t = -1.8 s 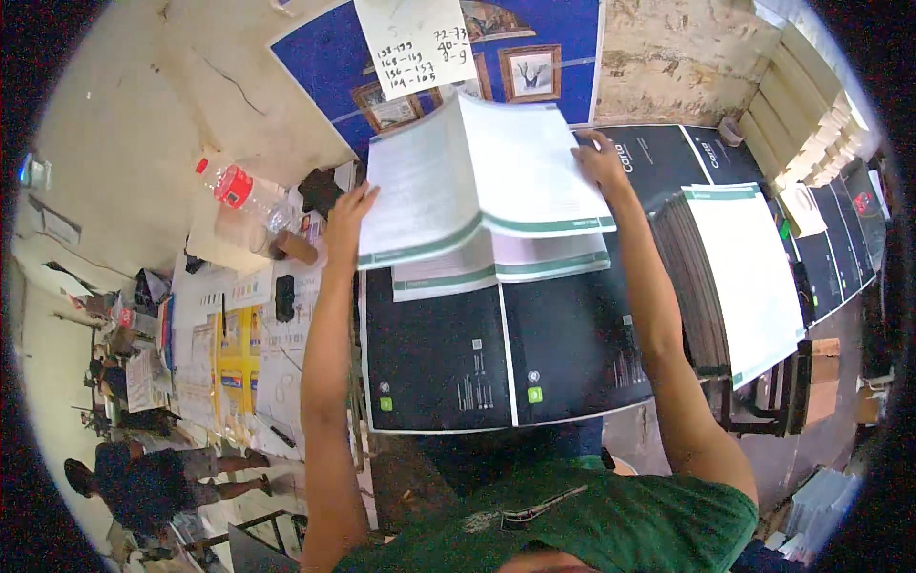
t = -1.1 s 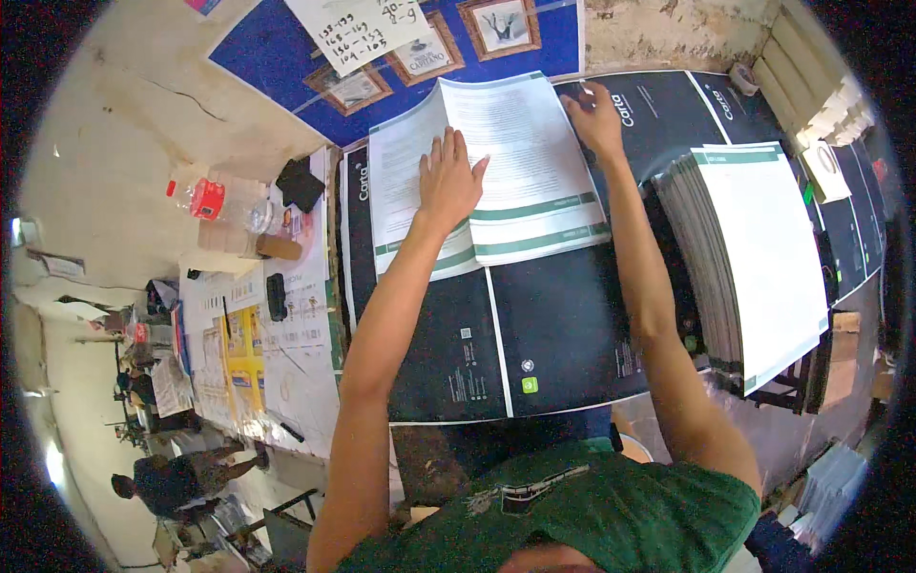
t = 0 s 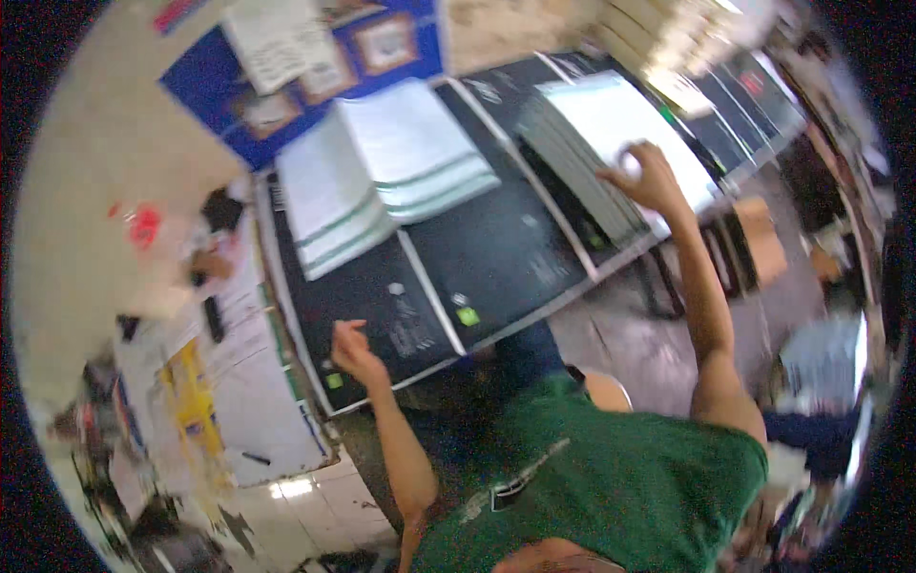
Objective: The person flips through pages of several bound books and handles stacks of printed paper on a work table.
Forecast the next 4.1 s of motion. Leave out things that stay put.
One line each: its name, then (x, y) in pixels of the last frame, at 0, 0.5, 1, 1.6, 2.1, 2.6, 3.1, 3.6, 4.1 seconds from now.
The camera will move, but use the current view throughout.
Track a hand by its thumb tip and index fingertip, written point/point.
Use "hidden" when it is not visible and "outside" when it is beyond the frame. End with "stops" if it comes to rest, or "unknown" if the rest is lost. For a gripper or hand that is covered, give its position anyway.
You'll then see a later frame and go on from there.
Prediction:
green and white Audit & Asurans booklet: (630, 136) (630, 136) (632, 142) (532, 152) (312, 130) (362, 185) (370, 173) (370, 170) (378, 165)
left hand: (338, 323)/(362, 323) (368, 319)/(372, 322) (369, 319)/(372, 324) (381, 253)/(361, 241) (203, 199)/(197, 202) (268, 246)/(249, 231) (376, 186)/(357, 168) (372, 186)/(357, 171) (366, 141)/(333, 126)
right hand: (601, 174)/(625, 159) (618, 165)/(636, 165) (623, 156)/(631, 149) (777, 169)/(778, 133) (466, 63)/(454, 63) (437, 135)/(436, 123) (436, 122)/(438, 103) (438, 124)/(436, 113) (451, 86)/(461, 76)

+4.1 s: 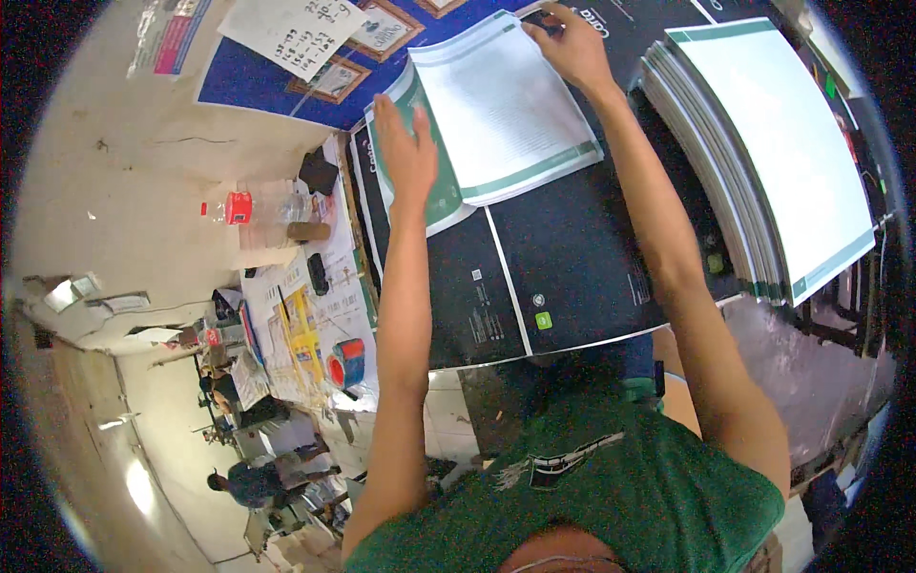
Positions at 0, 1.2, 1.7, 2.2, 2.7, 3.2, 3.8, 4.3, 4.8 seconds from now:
green and white Modul Chartered Accountant booklet: (780, 150) (780, 150) (780, 150) (780, 150) (780, 150) (787, 147) (551, 490) (551, 329) (544, 347)
left hand: (429, 112)/(390, 98) (357, 137)/(365, 129) (437, 298)/(442, 294) (454, 299)/(454, 294) (474, 283)/(469, 273) (521, 349)/(518, 330) (637, 259)/(640, 216) (523, 316)/(529, 296) (588, 393)/(522, 318)
right hand: (528, 25)/(543, 9) (528, 0)/outside (724, 124)/(752, 95) (766, 124)/(796, 117) (810, 110)/(832, 115) (810, 85)/(824, 105) unknown

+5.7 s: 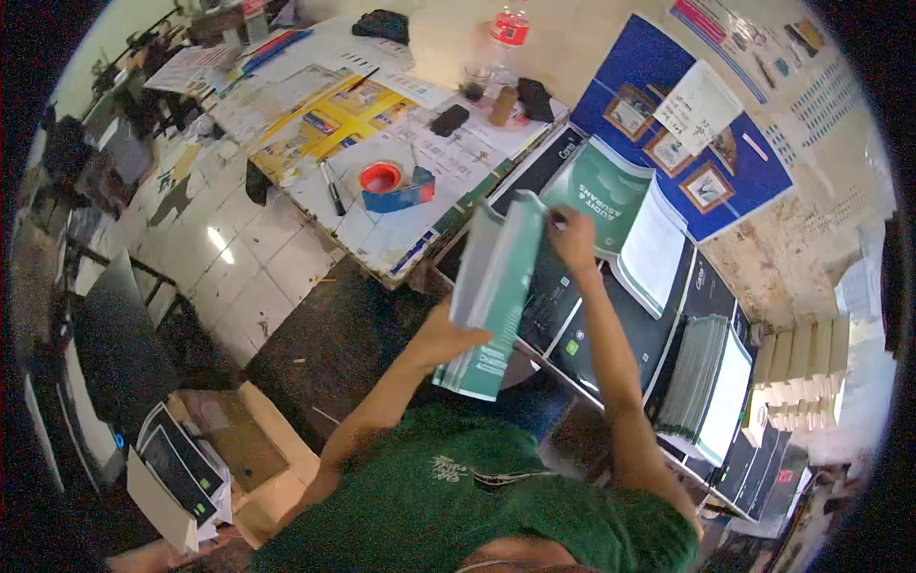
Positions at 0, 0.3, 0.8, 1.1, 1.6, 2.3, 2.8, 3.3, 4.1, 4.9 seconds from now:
green and white Modul Chartered Accountant booklet: (490, 294) (426, 282) (448, 295) (560, 290) (611, 282) (600, 280) (757, 381) (710, 386) (722, 388) (729, 388)
left hand: (493, 338)/(484, 303) (431, 328)/(421, 298) (452, 353)/(430, 310) (534, 368)/(511, 290) (562, 276)/(560, 261) (551, 272)/(528, 279) (740, 371)/(731, 381) (707, 377)/(699, 375) (601, 290)/(600, 288) (548, 286)/(550, 276)
right hand: (552, 224)/(554, 221) (448, 156)/(452, 154) (490, 137)/(500, 130) (571, 331)/(565, 315) (631, 325)/(626, 316) (629, 357)/(629, 346) (785, 390)/(782, 395) (735, 397)/(735, 407) (697, 398)/(706, 419) (711, 413)/(717, 403)

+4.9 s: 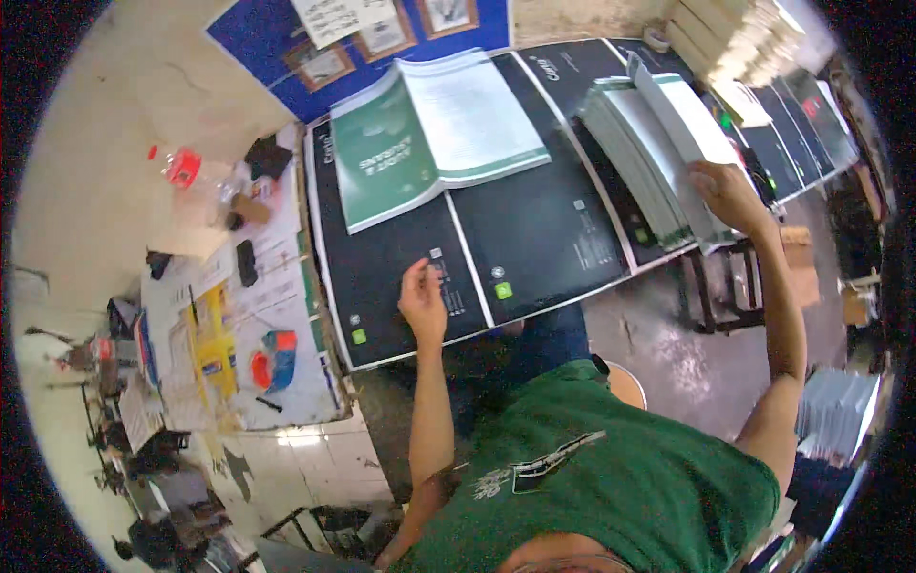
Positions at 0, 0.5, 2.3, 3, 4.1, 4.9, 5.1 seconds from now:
green and white Modul Chartered Accountant booklet: (684, 140) (682, 145) (482, 230) (393, 100) (423, 130) stops
left hand: (432, 271)/(426, 261) (429, 273)/(425, 263) (411, 337)/(406, 323) (277, 172)/(273, 149) (415, 311)/(399, 296) (429, 278)/(418, 266) (425, 280)/(415, 268)
right hand: (694, 185)/(690, 168) (687, 176)/(695, 174) (663, 9)/outside (498, 44)/(488, 30) (492, 79)/(497, 65) (637, 137)/(681, 129) (651, 166)/(692, 152)

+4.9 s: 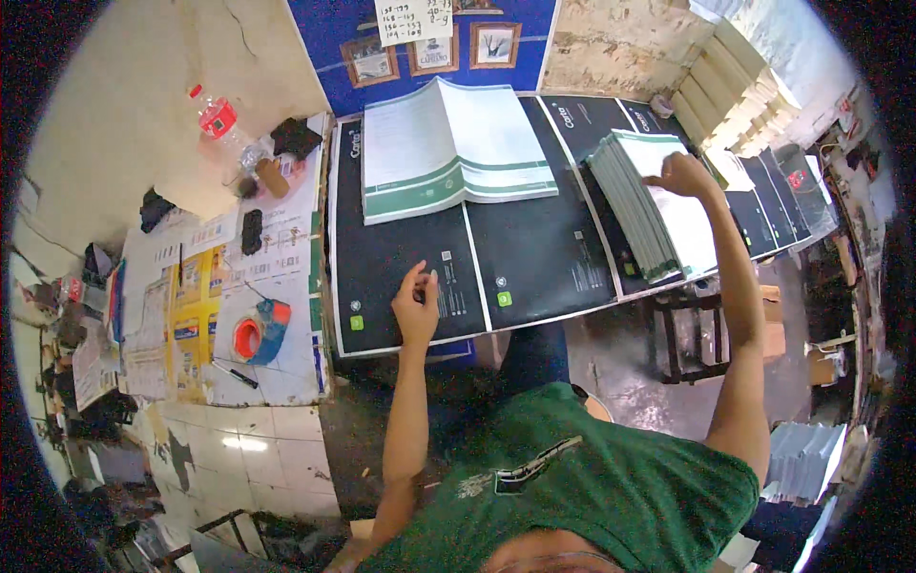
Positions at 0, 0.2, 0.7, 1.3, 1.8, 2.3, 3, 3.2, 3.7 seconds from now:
left hand: (435, 276)/(425, 264) (431, 277)/(423, 265) (425, 278)/(416, 266) (434, 265)/(427, 254) (676, 178)/(667, 189) (673, 180)/(662, 192) (652, 184)/(647, 190) (657, 181)/(648, 186) (660, 178)/(648, 184)
right hand: (639, 182)/(675, 182) (647, 208)/(682, 202) (661, 199)/(679, 205) (676, 185)/(679, 188) (673, 199)/(683, 212) (674, 207)/(675, 213) (687, 199)/(677, 175) (674, 200)/(678, 197) (671, 207)/(682, 205)

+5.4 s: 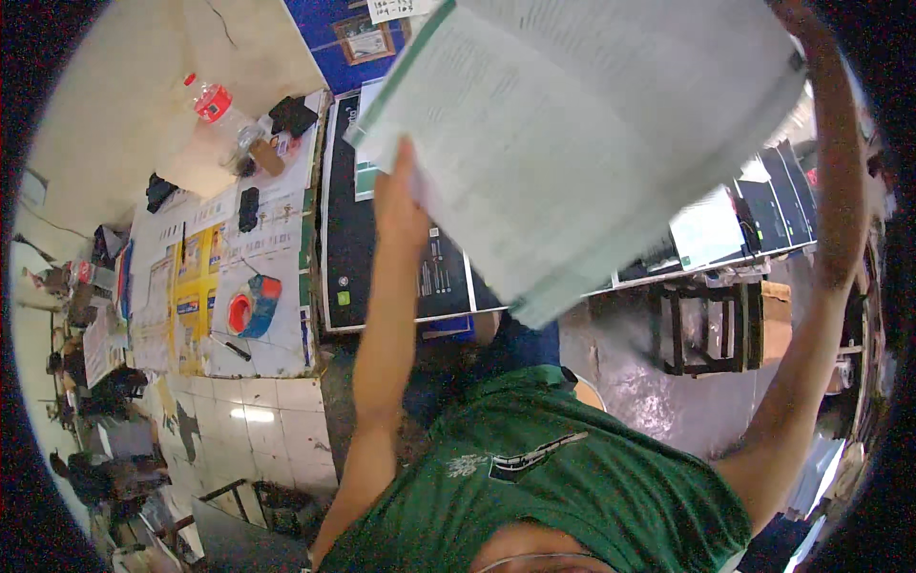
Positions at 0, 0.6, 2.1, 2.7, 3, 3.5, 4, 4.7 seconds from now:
green and white booklet with circle design: (572, 129) (413, 46) (388, 33) (426, 100) (424, 134) (437, 123) (425, 134) (440, 124)
left hand: (400, 139)/(404, 131) (299, 101)/(289, 92) (216, 30)/(216, 42) (295, 150)/(302, 123) (304, 186)/(296, 173) (449, 180)/(442, 153) (450, 178)/(443, 154) (462, 126)/(432, 97)
right hand: outside (544, 38)/(529, 38) outside/(532, 12) (510, 65)/(511, 51) (501, 92)/(507, 82) (488, 70)/(502, 62) (408, 66)/(406, 61) (423, 44)/(432, 42)

